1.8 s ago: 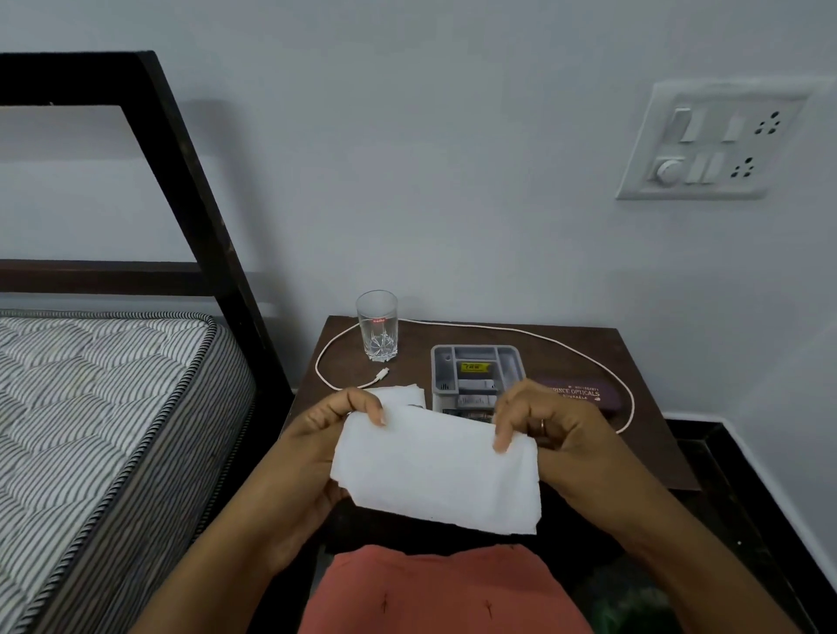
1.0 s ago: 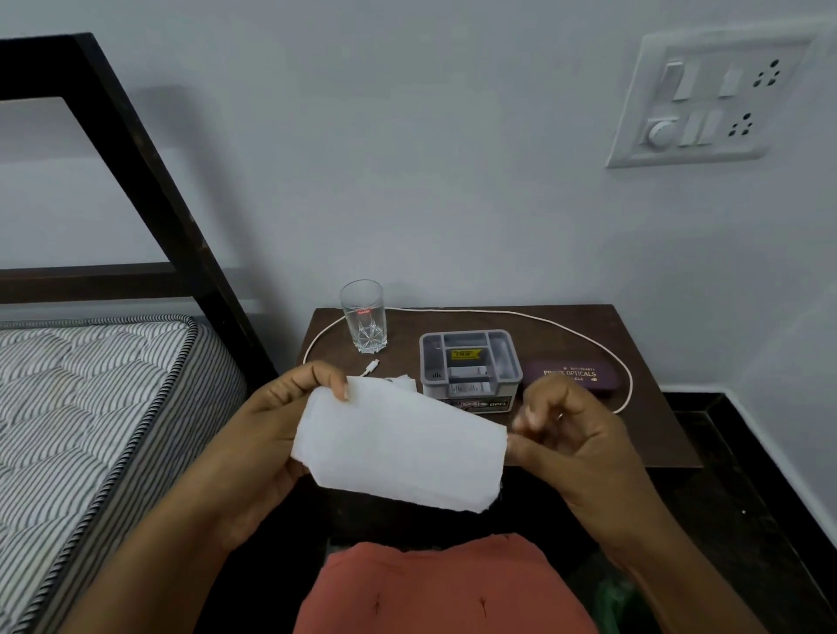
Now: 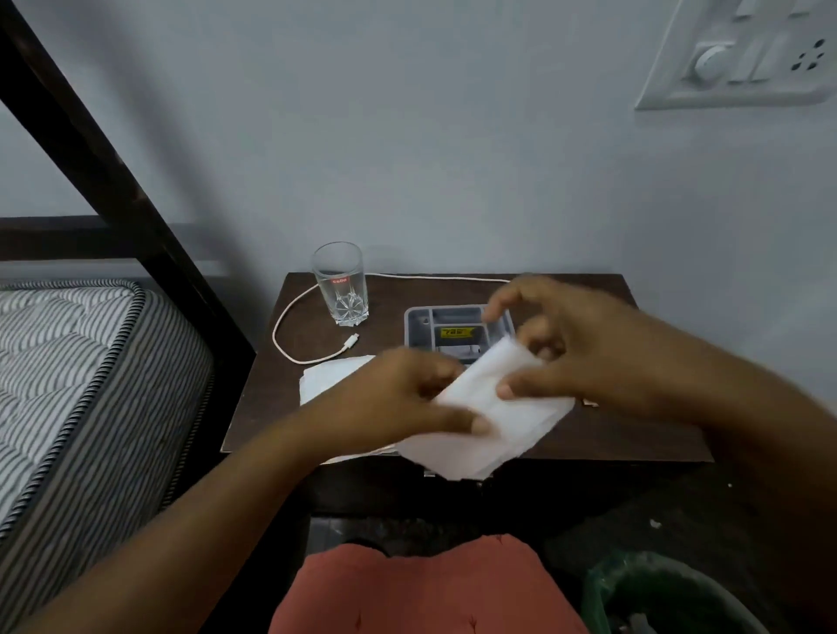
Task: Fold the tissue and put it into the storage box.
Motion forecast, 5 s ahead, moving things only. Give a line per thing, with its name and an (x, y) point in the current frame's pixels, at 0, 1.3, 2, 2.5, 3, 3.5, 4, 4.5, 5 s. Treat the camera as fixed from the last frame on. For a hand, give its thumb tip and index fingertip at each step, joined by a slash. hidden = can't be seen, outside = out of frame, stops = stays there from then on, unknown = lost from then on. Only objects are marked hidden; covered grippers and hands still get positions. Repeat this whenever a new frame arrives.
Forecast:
white paper tissue: (487, 412) (460, 279) (467, 282) (463, 289) stops
white paper tissue: (333, 379) (333, 379) (333, 379) (333, 379) (333, 379) (333, 379) (333, 379) (297, 382) (302, 382)
left hand: (491, 431)/(476, 410) (454, 286)/(455, 274) (455, 306)/(449, 295) (448, 300)/(443, 293) (450, 298)/(448, 294) (291, 399)/(288, 383) (287, 448)/(316, 457) (303, 435)/(318, 447) (311, 440)/(322, 439)
right hand: (497, 393)/(479, 322) (457, 304)/(468, 289) (469, 304)/(485, 296) (461, 298)/(474, 292) (457, 302)/(462, 292) (430, 353)/(437, 340) (330, 467)/(332, 466) (331, 433)/(334, 435) (349, 414)/(350, 410)

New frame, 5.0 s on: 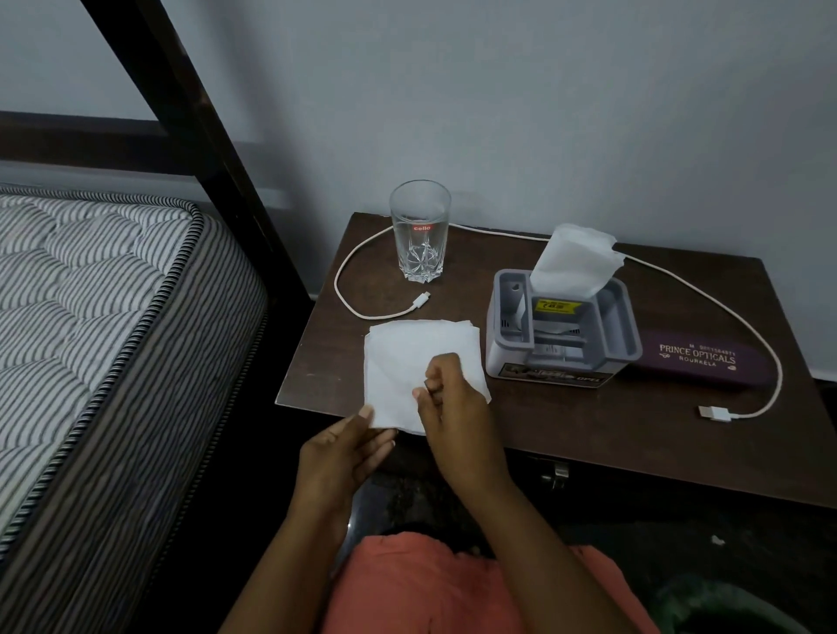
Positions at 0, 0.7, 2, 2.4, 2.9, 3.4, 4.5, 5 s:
white paper tissue: (416, 370) (424, 365) (423, 363) (456, 404) (472, 508) (505, 539) (536, 560) (554, 506)
left hand: (374, 409)/(386, 409) (383, 397)/(394, 403) (426, 321)/(422, 329) (420, 376)/(441, 371) (434, 504)/(453, 467) (467, 503)/(481, 504) (390, 438)/(485, 464) (542, 499)/(524, 429)
right hand: (419, 387)/(421, 383) (407, 396)/(404, 402) (505, 382)/(499, 373) (617, 348)/(497, 355) (566, 519)/(538, 462) (642, 530)/(602, 467) (691, 539)/outside (620, 505)/(625, 430)

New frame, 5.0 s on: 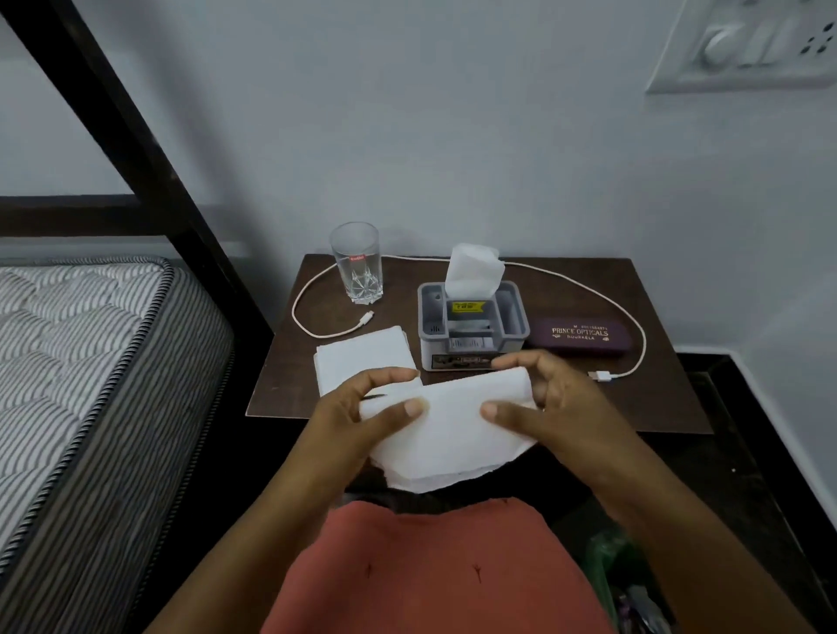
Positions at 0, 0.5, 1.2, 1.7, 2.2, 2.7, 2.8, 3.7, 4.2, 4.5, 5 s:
white paper tissue: (449, 429) (483, 281) (476, 287) (477, 306) (475, 288) (473, 299) stops
white paper tissue: (364, 359) (364, 359) (364, 359) (364, 359) (364, 359) (364, 359) (364, 359) (364, 359) (354, 348) (352, 338) (280, 466)
left hand: (429, 413)/(421, 377) (474, 296)/(464, 285) (470, 303)/(453, 306) (467, 298)/(467, 283) (463, 284)/(459, 284) (466, 283)/(459, 283) (464, 285)/(457, 284) (298, 403)/(299, 384) (356, 364)/(340, 368) (356, 346)/(360, 351) (291, 408)/(368, 395)
right hand: (480, 411)/(485, 367) (484, 262)/(479, 235) (466, 283)/(467, 223) (503, 303)/(495, 276) (478, 297)/(496, 258) (479, 297)/(496, 271) (478, 298)/(497, 270) (392, 405)/(383, 383) (404, 422)/(390, 398) (411, 396)/(397, 416) (414, 410)/(405, 386)

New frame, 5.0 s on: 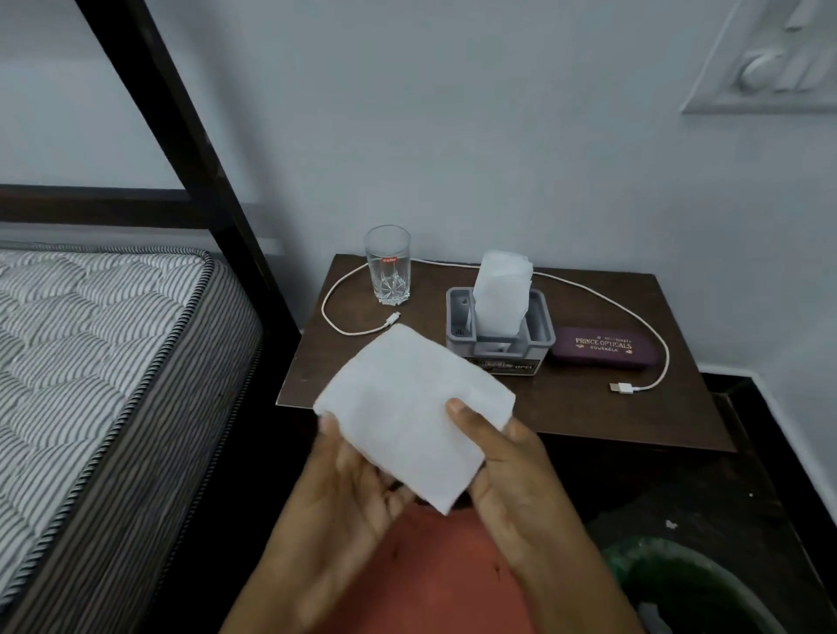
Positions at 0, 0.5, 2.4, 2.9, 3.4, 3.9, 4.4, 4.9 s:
white paper tissue: (413, 416) (439, 452) hidden hidden hidden (518, 282) (500, 305) (499, 310)
left hand: (341, 394)/(404, 389) (393, 437)/(406, 400) unknown
right hand: (449, 405)/(439, 383) (488, 449)/(488, 386) unknown

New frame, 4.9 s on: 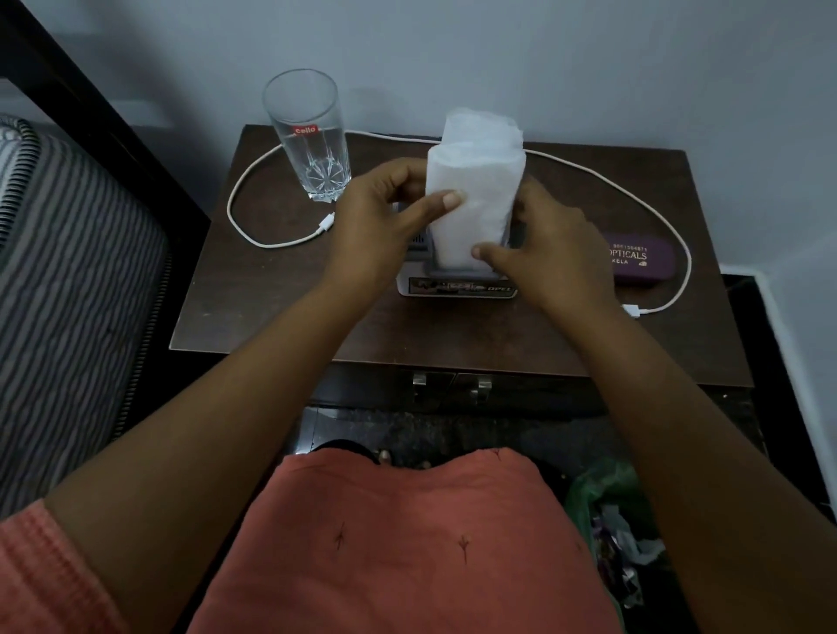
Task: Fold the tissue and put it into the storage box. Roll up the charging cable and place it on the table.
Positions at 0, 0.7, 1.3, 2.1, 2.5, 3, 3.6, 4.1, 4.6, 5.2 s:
white paper tissue: (472, 208) (470, 224) (472, 227) (471, 136) stops
grey plastic storage box: (459, 256) (459, 256) (459, 256) (466, 240) (461, 204) (466, 164) stops
maroon glasses case: (621, 258) (621, 258) (621, 258) (621, 258) (621, 258) (621, 258) (600, 251) (546, 246) (479, 266) (466, 261)
left hand: (455, 197)/(449, 180) (466, 204)/(453, 195) (435, 214)/(421, 192) (401, 235)/(382, 207) (404, 199)/(399, 182) (410, 146)/(393, 145) (518, 277)/(518, 245) (470, 265)/(477, 222) (417, 298)/(406, 257) (365, 276)/(352, 244)
right hand: (470, 245)/(499, 182) (476, 233)/(504, 181) (505, 224)/(547, 187) (516, 243)/(542, 208) (509, 208)/(533, 179) (513, 157)/(541, 135) (643, 266)/(665, 249) (593, 263)/(612, 236) (533, 275)/(547, 242) (560, 262)/(583, 230)

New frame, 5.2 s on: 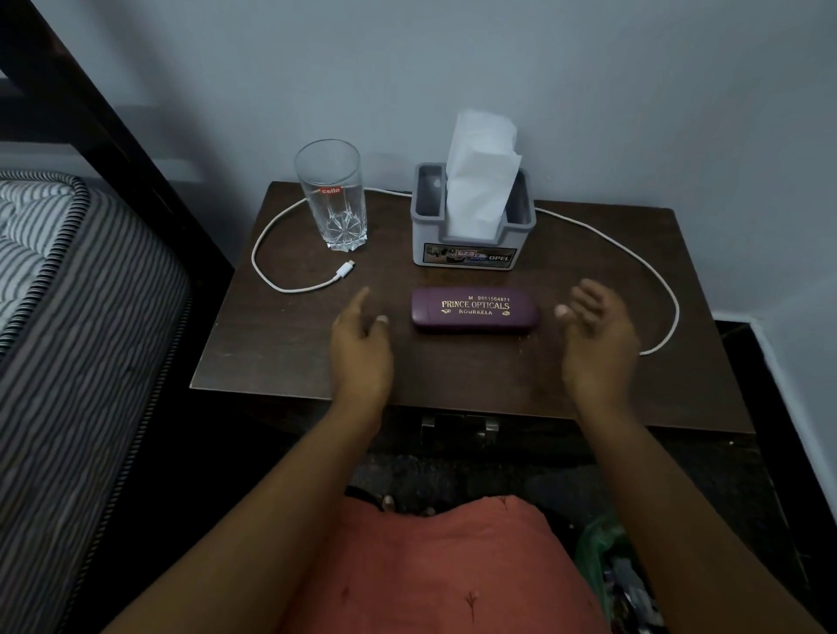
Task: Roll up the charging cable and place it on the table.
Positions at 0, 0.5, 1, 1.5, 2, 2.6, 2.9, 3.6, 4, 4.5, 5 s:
white charging cable: (403, 193) (403, 193) (403, 187) (410, 179) outside (374, 373) (368, 377) (399, 350) (406, 324) (388, 302) (391, 300)
left hand: (379, 320)/(367, 290) (265, 271)/(258, 290) (272, 283)/(262, 295) (233, 221)/(234, 235) outside (226, 471)/(219, 470) (264, 459)/(253, 463) (315, 415)/(308, 416) (326, 400)/(320, 397) (360, 398)/(363, 392) (311, 374)/(308, 329)
right hand: (563, 310)/(583, 280) (617, 311)/(646, 314) (664, 314)/(667, 327) (737, 43)/(733, 17) unknown

